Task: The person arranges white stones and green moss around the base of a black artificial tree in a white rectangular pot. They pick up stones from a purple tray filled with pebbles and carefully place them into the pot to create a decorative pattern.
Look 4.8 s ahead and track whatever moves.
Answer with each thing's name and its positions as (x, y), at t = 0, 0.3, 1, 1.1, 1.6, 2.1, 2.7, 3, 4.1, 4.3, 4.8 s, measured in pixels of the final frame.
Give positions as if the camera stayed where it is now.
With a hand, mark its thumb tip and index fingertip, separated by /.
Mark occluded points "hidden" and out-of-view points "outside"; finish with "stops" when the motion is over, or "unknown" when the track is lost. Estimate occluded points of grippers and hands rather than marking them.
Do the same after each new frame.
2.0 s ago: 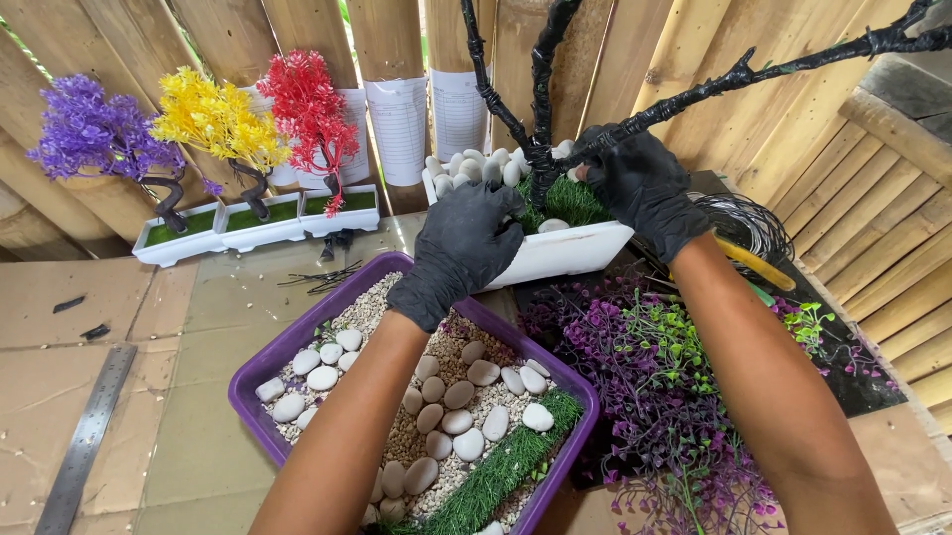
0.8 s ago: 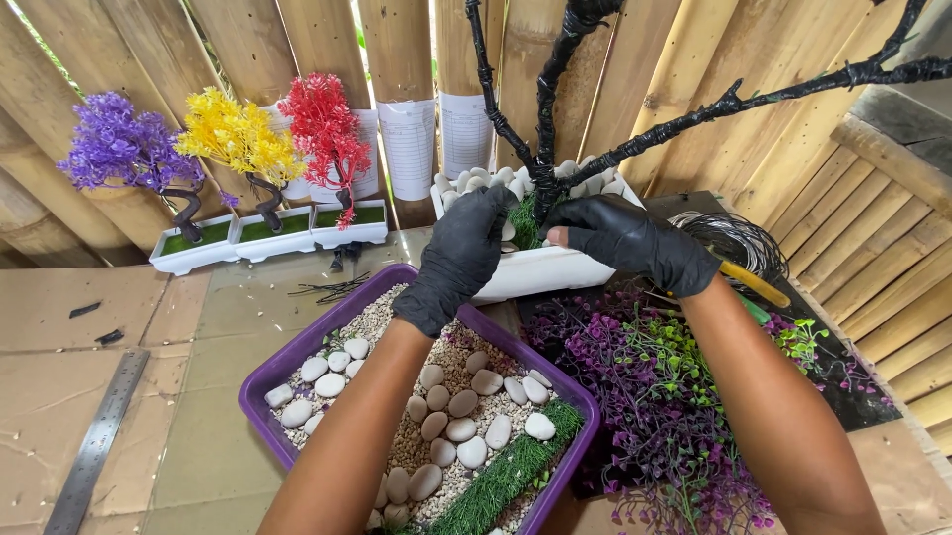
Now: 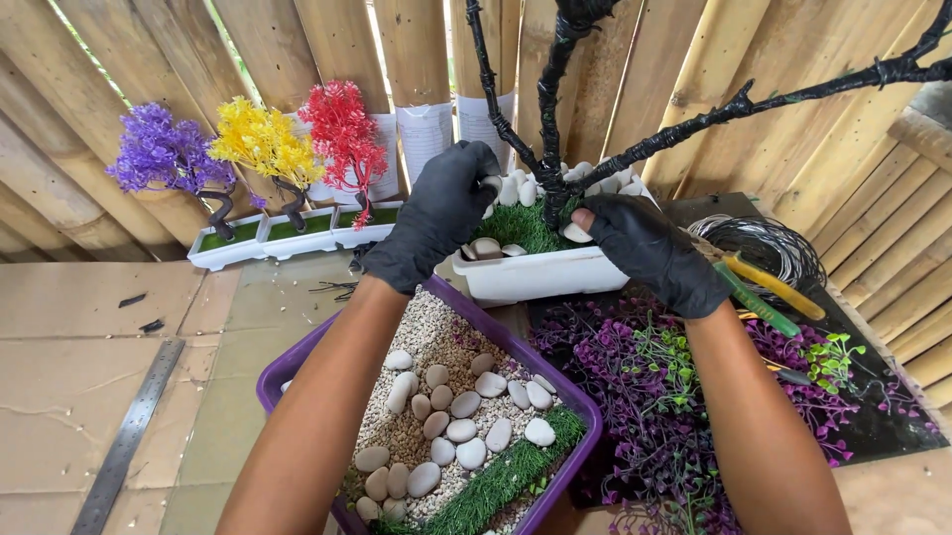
flat white stone: (577, 233) (579, 233) (581, 233) (580, 232) (602, 200) hidden hidden hidden (555, 194) stops
small white oval stone: (491, 184) (506, 198) (508, 202) (506, 202) hidden hidden hidden hidden hidden hidden hidden
left hand: (497, 185)/(494, 169) (514, 196)/(507, 179) (502, 201)/(494, 187) (501, 197)/(495, 184) (533, 242)/(521, 241) (530, 243)/(510, 250) (526, 246)/(508, 248) stops
right hand: (571, 214)/(575, 226) (574, 215)/(582, 230) (576, 211)/(589, 232) (578, 209)/(588, 229) (597, 180)/(594, 198) (572, 189)/(573, 171) (576, 183)/(570, 159) (571, 182)/(565, 158) (576, 189)/(578, 158) stops

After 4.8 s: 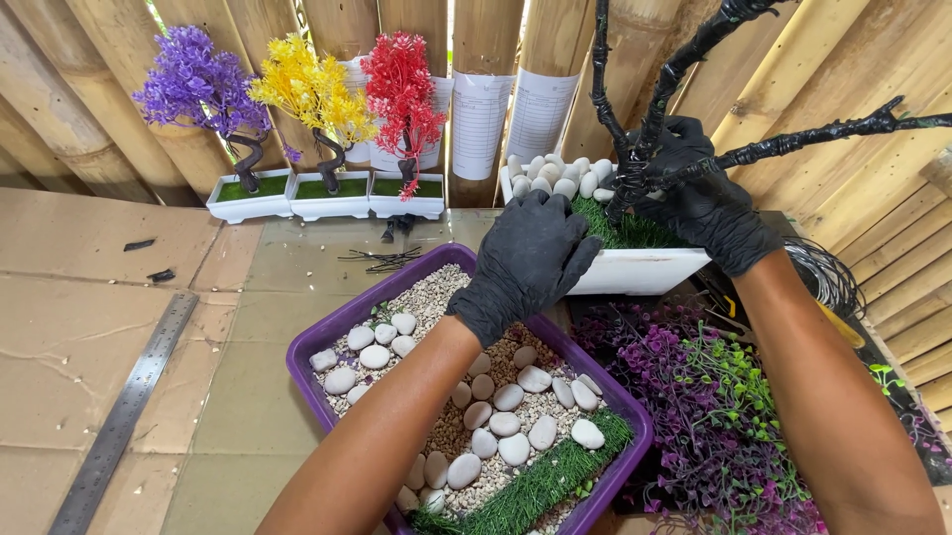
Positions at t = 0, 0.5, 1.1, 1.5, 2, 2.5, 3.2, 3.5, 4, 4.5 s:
small white oval stone: hidden hidden hidden hidden hidden hidden hidden (550, 215) (557, 219) (593, 186)
white rounded stone: hidden hidden hidden hidden hidden hidden (560, 244) (589, 240) (676, 221) (666, 193)
left hand: (596, 235)/(577, 234) (597, 236)/(577, 236) (606, 241)/(579, 244) (609, 239)/(581, 248) (609, 240)/(580, 248) (574, 229)/(583, 207) (544, 241)/(546, 223) (538, 213)/(542, 200) (551, 218)/(547, 208) (590, 183)/(587, 176)
right hand: (632, 186)/(644, 152) (637, 184)/(652, 148) (633, 172)/(637, 151) (637, 188)/(628, 159) (644, 176)/(630, 176) (651, 206)/(680, 196) (571, 260)/(577, 231) (573, 254)/(574, 227) (655, 224)/(656, 208) (660, 190)/(669, 185)

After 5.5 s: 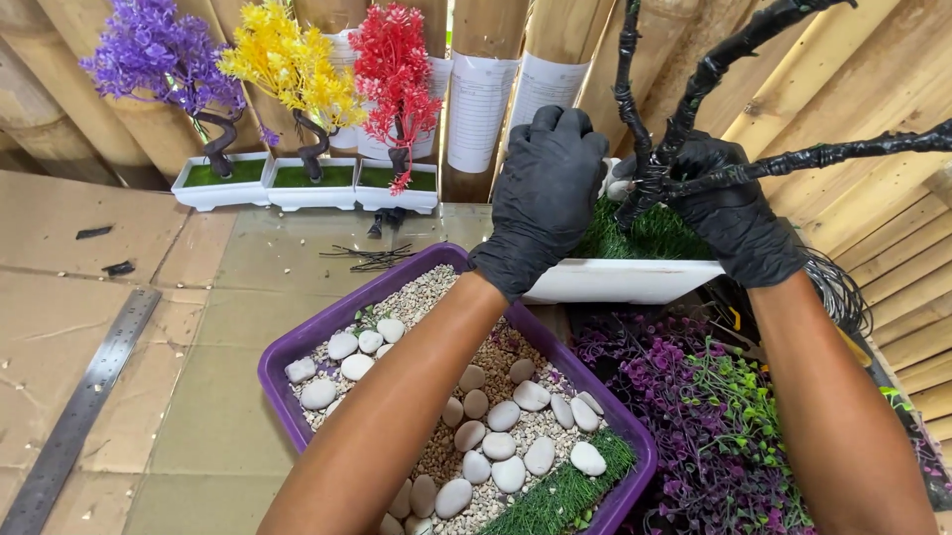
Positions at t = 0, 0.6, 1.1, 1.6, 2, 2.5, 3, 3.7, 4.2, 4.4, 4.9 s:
small white oval stone: hidden (603, 179) (601, 178) (601, 183) (599, 191) (597, 194) (552, 188) hidden hidden hidden (561, 233)
cream oval stone: (568, 247) (568, 247) (568, 247) (568, 247) (568, 247) (568, 247) (568, 247) (562, 247) (558, 247) (552, 239) (535, 214)
left hand: (603, 167)/(595, 161) (601, 169)/(593, 160) (611, 164)/(597, 146) (600, 176)/(594, 166) (601, 190)/(593, 181) (589, 195)/(588, 176) (569, 188)/(573, 182) (555, 250)/(566, 230) (545, 242)/(546, 229) (555, 225)/(554, 209) (536, 205)/(528, 206)
right hand: (644, 176)/(646, 155) (644, 168)/(642, 149) (651, 166)/(648, 146) (633, 166)/(636, 141) (638, 170)/(659, 156) (643, 177)/(661, 162) (648, 183)/(665, 167) (690, 183)/(723, 176) (583, 257)/(591, 229) (563, 242)/(568, 230) (558, 242)/(555, 212)

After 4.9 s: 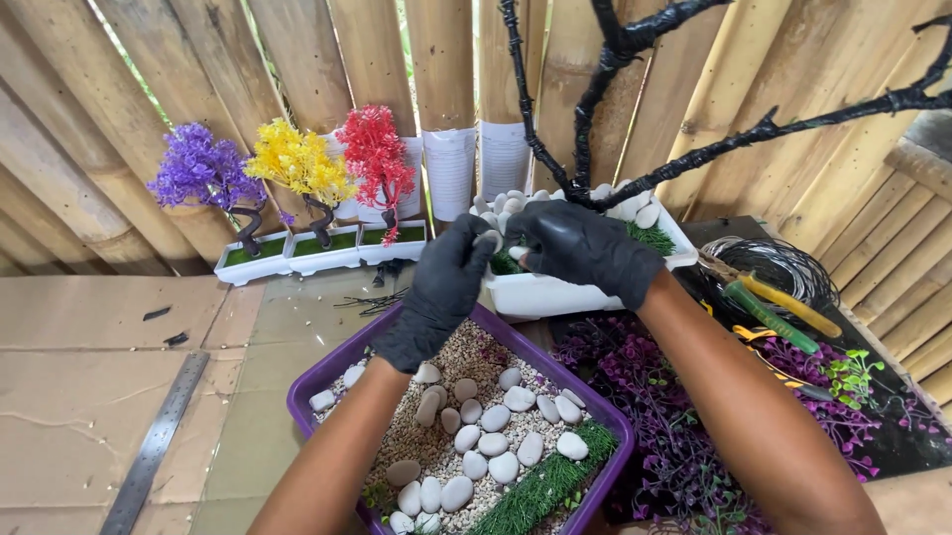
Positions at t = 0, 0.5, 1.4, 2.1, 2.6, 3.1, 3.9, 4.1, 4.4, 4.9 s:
small white oval stone: (519, 254) (650, 215) hidden hidden hidden hidden hidden hidden hidden hidden
cream oval stone: (489, 241) (500, 252) (497, 254) (498, 252) (510, 259) (602, 254) (638, 217) stops
left hand: (494, 235)/(489, 237) (499, 257)/(494, 244) (497, 254)/(497, 246) (495, 252)/(501, 247) (508, 255)/(509, 247) (519, 270)/(517, 268) (497, 267)/(498, 264) (498, 266)/(500, 264) (498, 269)/(498, 266) (488, 254)/(485, 241)
right hand: (517, 262)/(511, 238) (643, 225)/(643, 221) (597, 215)/(603, 187) (623, 179)/(615, 191) (578, 267)/(581, 254) (595, 255)/(591, 238) (641, 205)/(654, 205) (643, 190)/(662, 197) (634, 206)/(663, 201) (631, 233)/(645, 227)

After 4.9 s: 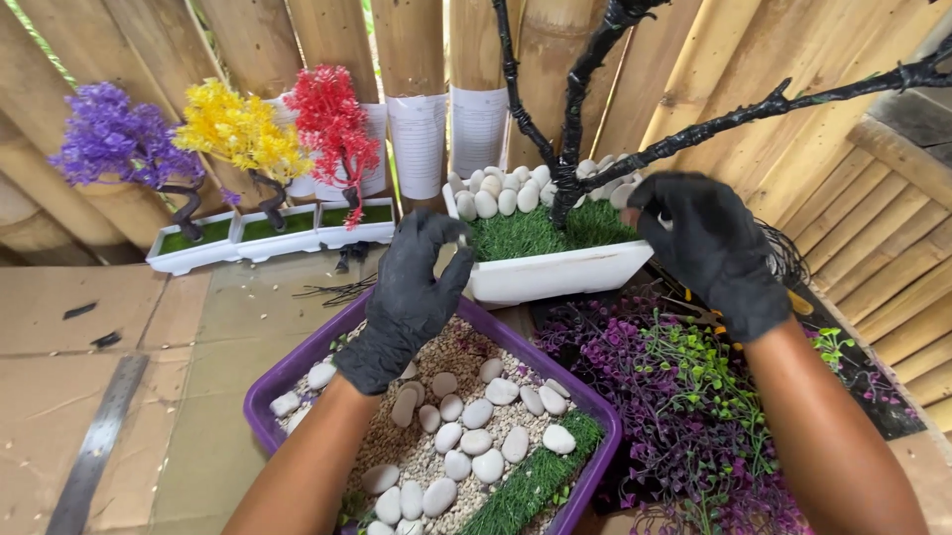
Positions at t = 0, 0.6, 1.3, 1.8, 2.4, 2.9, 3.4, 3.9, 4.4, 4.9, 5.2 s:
thin white stone: hidden hidden (517, 306) (588, 281) (568, 251) stops
smooth white oval stone: hidden (445, 388) (475, 411) (474, 345) (502, 293) (522, 257) stops
left hand: (466, 241)/(462, 227) (453, 399)/(455, 374) (494, 431)/(475, 404) (475, 357)/(471, 348) (516, 233)/(512, 228) (384, 354)/(400, 350) (317, 394)/(334, 370) (350, 419)/(327, 400) (365, 421)/(344, 400) (411, 443)/(397, 409) (412, 454)/(420, 387)
right hand: (616, 215)/(631, 209) (507, 401)/(496, 370) (529, 322)/(511, 290) (544, 282)/(545, 269) (495, 409)/(484, 359) (510, 413)/(482, 403) (503, 434)/(478, 408) (489, 425)/(484, 432) (488, 441)/(464, 393) (451, 455)/(433, 406) (461, 449)/(443, 418)

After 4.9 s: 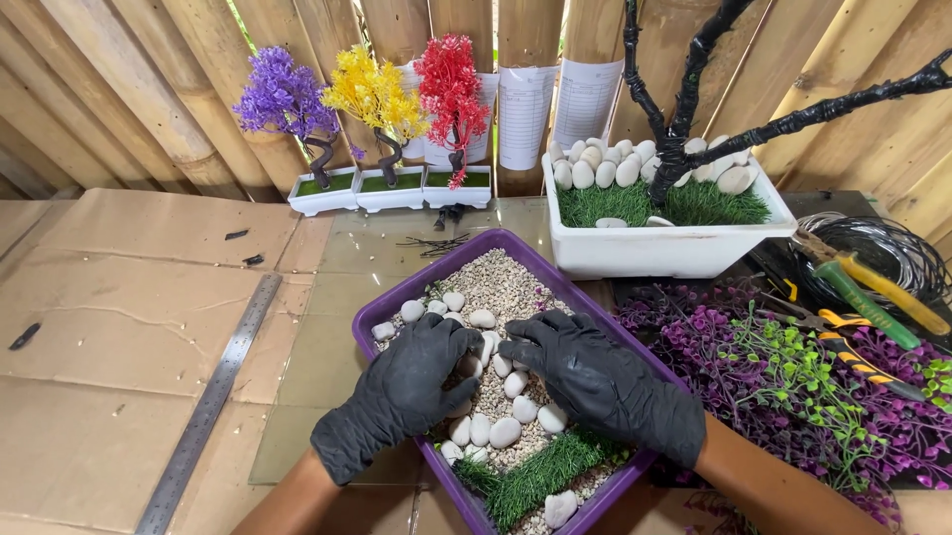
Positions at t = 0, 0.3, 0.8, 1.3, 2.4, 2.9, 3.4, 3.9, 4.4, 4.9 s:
elongated white stone: (485, 349) (478, 360) (466, 367) (423, 316) hidden hidden hidden hidden hidden hidden
left hand: (481, 379)/(472, 348) (480, 390)/(495, 334) (466, 377)/(458, 367) (441, 320)/(423, 319) (481, 412)/(509, 391) (479, 368)/(484, 354) (401, 330)/(405, 316) (403, 356)/(402, 333) (430, 348)/(429, 338) (460, 403)/(453, 391)
right hand: (518, 388)/(507, 345) (528, 384)/(514, 356) (534, 396)/(526, 386) (499, 424)/(499, 417) (587, 354)/(547, 337) (567, 369)/(547, 360) (597, 360)/(556, 347) (578, 375)/(559, 336) (563, 378)/(551, 365) (557, 405)/(547, 376)

